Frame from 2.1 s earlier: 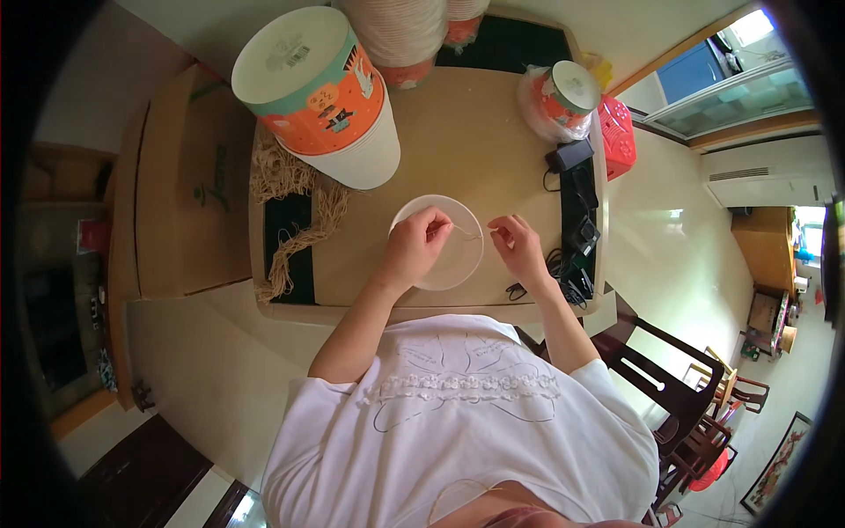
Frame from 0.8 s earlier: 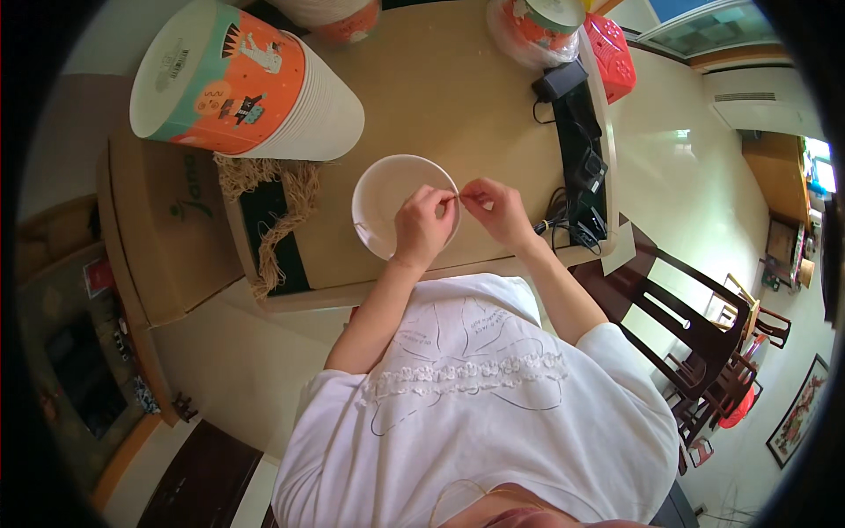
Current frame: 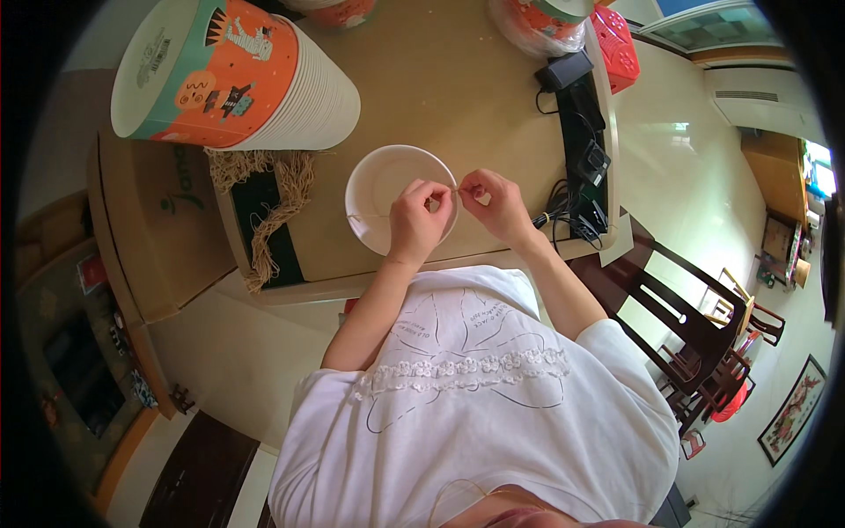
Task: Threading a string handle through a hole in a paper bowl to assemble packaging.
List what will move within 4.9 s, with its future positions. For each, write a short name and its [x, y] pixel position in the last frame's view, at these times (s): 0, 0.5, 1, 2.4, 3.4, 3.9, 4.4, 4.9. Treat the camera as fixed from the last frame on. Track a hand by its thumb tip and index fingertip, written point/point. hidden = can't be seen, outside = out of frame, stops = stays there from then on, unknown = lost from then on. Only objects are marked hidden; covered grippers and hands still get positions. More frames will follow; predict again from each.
right hand: [463, 194]/[465, 187] [463, 198]/[465, 190] [459, 200]/[462, 192] [458, 193]/[453, 187] [452, 200]/[453, 190] [456, 199]/[454, 191] [448, 203]/[452, 192] [449, 201]/[451, 192]

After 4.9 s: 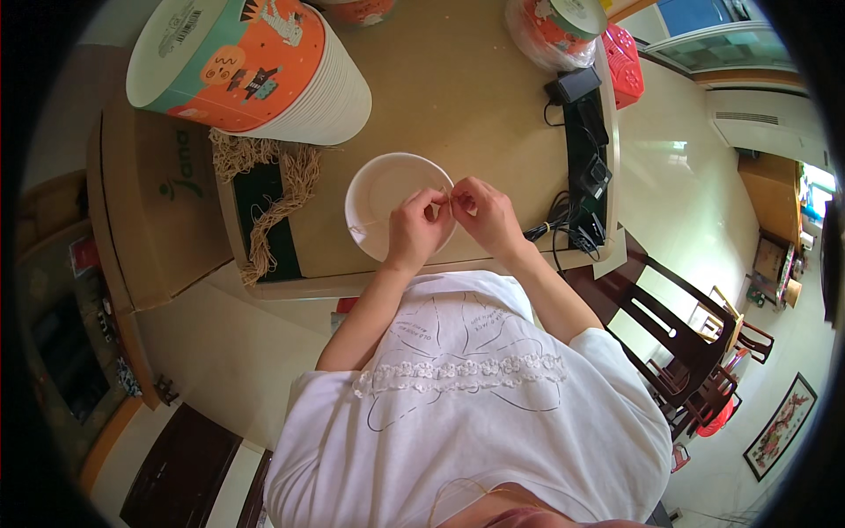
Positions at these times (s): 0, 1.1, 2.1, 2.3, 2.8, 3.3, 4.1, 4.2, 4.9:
left hand: [447, 204]/[443, 202] [431, 209]/[432, 204] [433, 198]/[430, 192] [442, 202]/[439, 195] [441, 206]/[438, 201] [436, 205]/[435, 201] [444, 205]/[442, 198] [444, 205]/[441, 197] [426, 198]/[424, 195]

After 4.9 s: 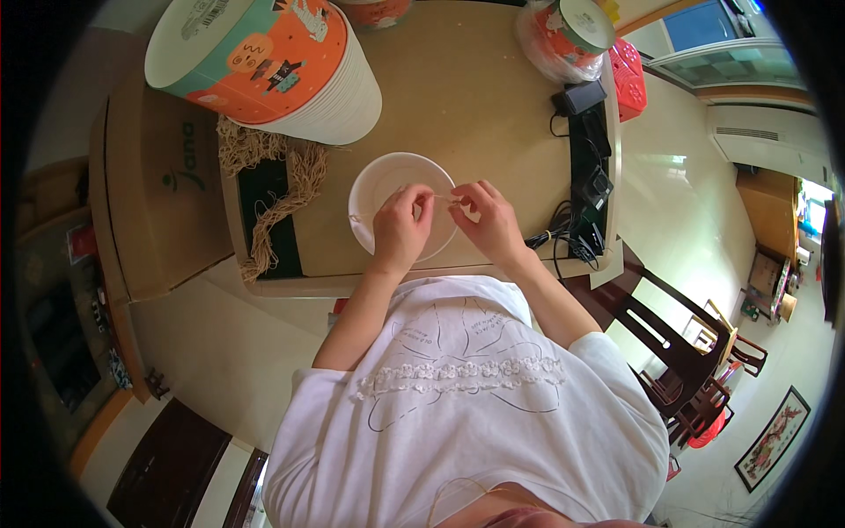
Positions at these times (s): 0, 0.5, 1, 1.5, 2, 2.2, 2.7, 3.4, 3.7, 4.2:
orange and teal paper bowl: [403, 207] [401, 205] [397, 206] [399, 206] [396, 206] [396, 206] [401, 206] [399, 204] [407, 199] [420, 174]
tan string handle: [442, 198] [444, 199] [442, 198] [433, 200] [443, 197] [438, 198] [430, 198] [434, 193] [437, 193] [448, 152]
right hand: [457, 207]/[457, 197] [457, 213]/[465, 201] [459, 201]/[460, 189] [449, 204]/[450, 201] [458, 207]/[458, 195] [447, 204]/[447, 197] [453, 201]/[454, 200] [450, 195]/[452, 191] [460, 193]/[461, 189] [458, 167]/[461, 158]

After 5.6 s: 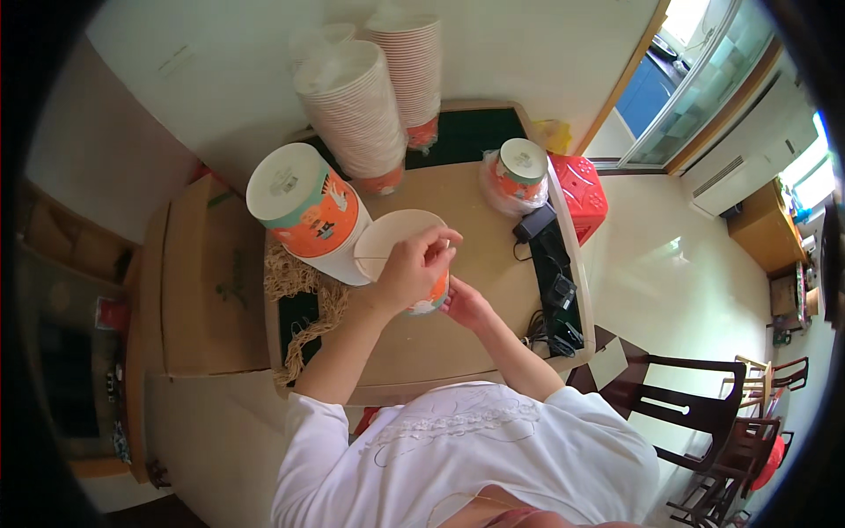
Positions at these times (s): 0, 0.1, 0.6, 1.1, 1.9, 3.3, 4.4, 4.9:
orange and teal paper bowl: [407, 257] [416, 251] [532, 205] [535, 142] [528, 162] [519, 165] [509, 169] [509, 169]
left hand: [450, 252]/[457, 240] [464, 264]/[469, 253] [455, 240]/[451, 235] [494, 168]/[497, 163] [493, 185]/[495, 171] [376, 318]/[377, 317] [304, 227]/[259, 196] [300, 220]/[258, 192]
right hand: [451, 275]/[437, 276] [469, 266]/[459, 267] [573, 220]/[578, 217] [574, 161]/[576, 157] [550, 177]/[549, 173] [516, 182]/[508, 170] [336, 211]/[339, 157] [336, 201]/[330, 148]

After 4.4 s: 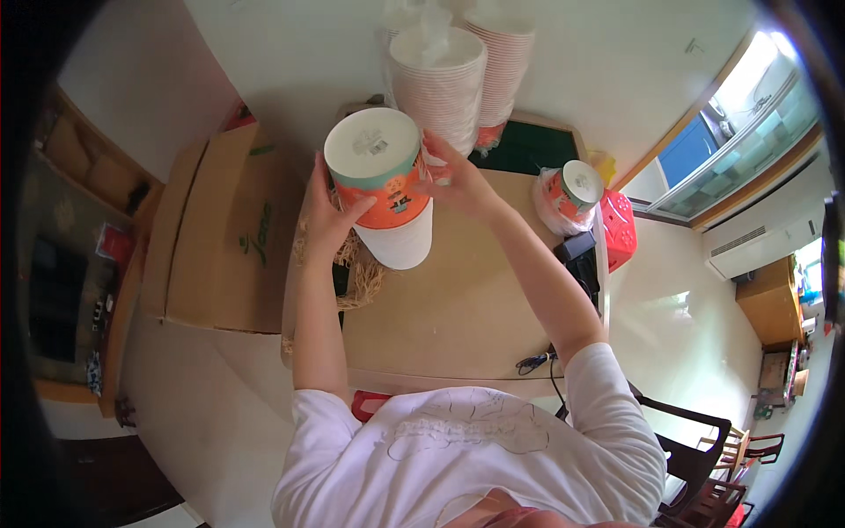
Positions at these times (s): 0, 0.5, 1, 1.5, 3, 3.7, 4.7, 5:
orange and teal paper bowl: [379, 169] [374, 161] [373, 157] [363, 144] [470, 313] stops
left hand: [371, 196]/[325, 153] [370, 188]/[325, 149] [369, 188]/[322, 146] [368, 192]/[310, 139] outside [438, 469]/[439, 453] [371, 305]/[373, 301] [374, 304]/[376, 302]
right hand: [412, 188]/[423, 135] [412, 178]/[417, 124] [409, 180]/[422, 118] [412, 185]/[423, 110] [624, 464]/[607, 478] [497, 466]/[473, 469] [736, 435]/[725, 431] [736, 444]/[728, 438]

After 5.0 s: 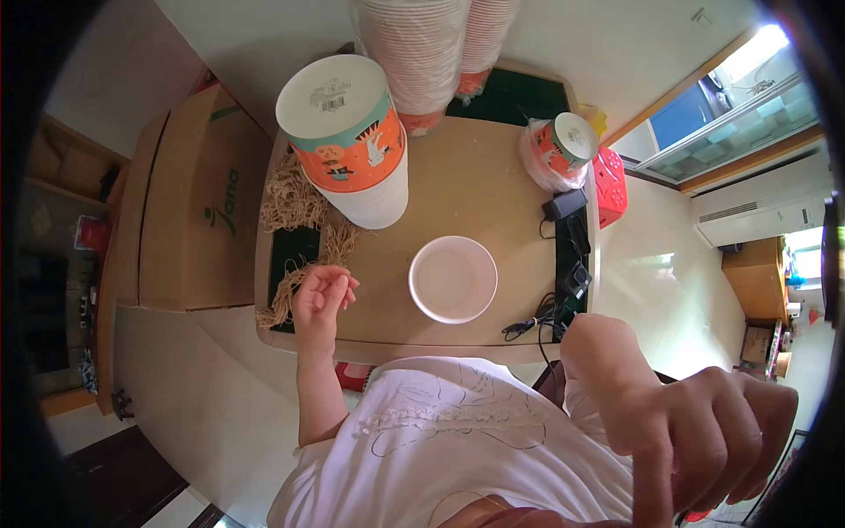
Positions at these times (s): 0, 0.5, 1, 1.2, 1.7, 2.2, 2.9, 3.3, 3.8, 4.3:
tan string handle: hidden hidden hidden hidden [325, 263] [314, 261] [378, 254] [452, 246] [546, 233] [492, 245]
left hand: [342, 278]/[345, 275] [342, 277]/[345, 274] [340, 258]/[339, 259] [352, 242]/[350, 242] [322, 264]/[319, 265] [301, 254]/[302, 254] [355, 262]/[355, 260] [418, 252]/[416, 248] [402, 272]/[397, 263] [426, 268]/[424, 252]

